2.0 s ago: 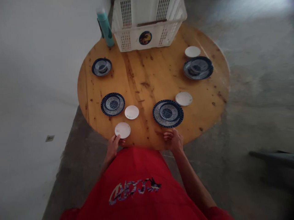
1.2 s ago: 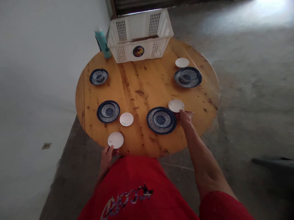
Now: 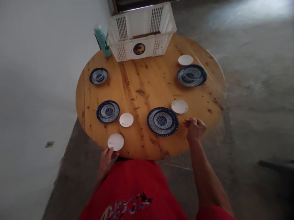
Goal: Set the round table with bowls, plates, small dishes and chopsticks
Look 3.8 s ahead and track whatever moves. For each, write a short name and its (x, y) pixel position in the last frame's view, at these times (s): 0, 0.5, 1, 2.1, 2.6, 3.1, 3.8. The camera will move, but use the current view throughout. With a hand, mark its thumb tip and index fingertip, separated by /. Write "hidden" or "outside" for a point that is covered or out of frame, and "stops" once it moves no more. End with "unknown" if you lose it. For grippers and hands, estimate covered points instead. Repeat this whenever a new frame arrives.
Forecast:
small white dish: (116, 142) (113, 142) (75, 149) (88, 107) (100, 95) (104, 94) (105, 94)
left hand: (115, 147)/(115, 149) (110, 145)/(112, 149) (72, 154)/(75, 156) (83, 108)/(85, 108) (94, 94)/(96, 97) (99, 93)/(100, 95) (100, 92)/(101, 95)
right hand: (191, 119)/(189, 119) (152, 141)/(152, 141) (78, 149)/(83, 149) (90, 109)/(92, 111) (102, 99)/(104, 100) (104, 98)/(106, 99) (104, 97)/(107, 99)

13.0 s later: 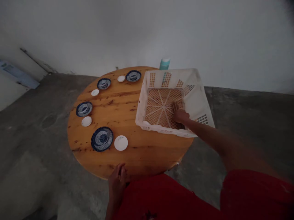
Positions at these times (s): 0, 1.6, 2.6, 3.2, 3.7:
bunch of wooden chopsticks: (176, 110) (180, 90) (188, 86) (115, 154) (107, 165)
left hand: (123, 167)/(125, 164) (122, 164)/(124, 163) (122, 160)/(124, 159) (115, 171)/(125, 169) (105, 183)/(114, 182)
right hand: (174, 119)/(178, 113) (174, 90)/(173, 95) (181, 86)/(177, 89) (106, 150)/(115, 153) (106, 161)/(115, 164)

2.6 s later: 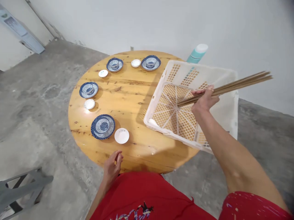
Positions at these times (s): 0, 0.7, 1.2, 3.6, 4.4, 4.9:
bunch of wooden chopsticks: (223, 90) (116, 150) (105, 157) (99, 145) (69, 163) (54, 149)
pair of wooden chopsticks: hidden hidden hidden hidden (77, 159) (83, 129)
left hand: (121, 154)/(122, 153) (114, 170)/(123, 167) (101, 176)/(109, 174) (101, 163)/(102, 167) (67, 181)/(77, 180) (58, 163)/(64, 163)
right hand: (212, 88)/(206, 91) (107, 144)/(116, 148) (105, 154)/(113, 157) unknown

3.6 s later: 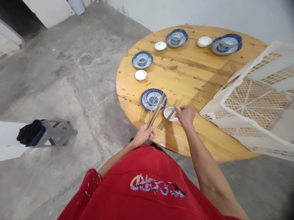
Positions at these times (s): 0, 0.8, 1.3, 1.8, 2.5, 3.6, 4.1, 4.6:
bunch of wooden chopsticks: (155, 111) (129, 117) (113, 102) (120, 78) (127, 72) (129, 71) (130, 67) (118, 63)
pair of wooden chopsticks: hidden (137, 115) (140, 92) (145, 74) (144, 74) (142, 76) stops
left hand: (155, 127)/(154, 131) (129, 130)/(131, 133) (116, 114)/(118, 117) (121, 89)/(121, 92) (126, 79)/(127, 81) (127, 79)/(127, 80) (128, 76)/(128, 78) (117, 71)/(118, 75)

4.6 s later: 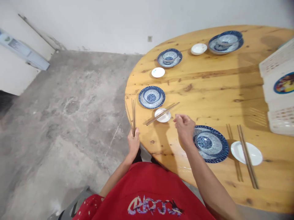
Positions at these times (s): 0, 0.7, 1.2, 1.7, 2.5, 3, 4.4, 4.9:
bunch of wooden chopsticks: (133, 118) (126, 123) (97, 116) (98, 93) (117, 69) (132, 56) (150, 57) (151, 58)
pair of wooden chopsticks: hidden hidden (106, 113) (116, 87) (128, 72) (137, 65) (155, 66) (155, 67)
left hand: (138, 129)/(140, 133) (125, 133)/(130, 138) (96, 122)/(102, 126) (99, 98)/(104, 100) (115, 75)/(117, 79) (125, 60)/(126, 67) (141, 61)/(143, 63) unknown
right hand: (175, 115)/(174, 118) (126, 120)/(129, 124) (105, 110)/(108, 110) (116, 84)/(118, 87) (131, 68)/(132, 73) (142, 62)/(143, 66) (160, 62)/(160, 67) (160, 64)/(160, 69)

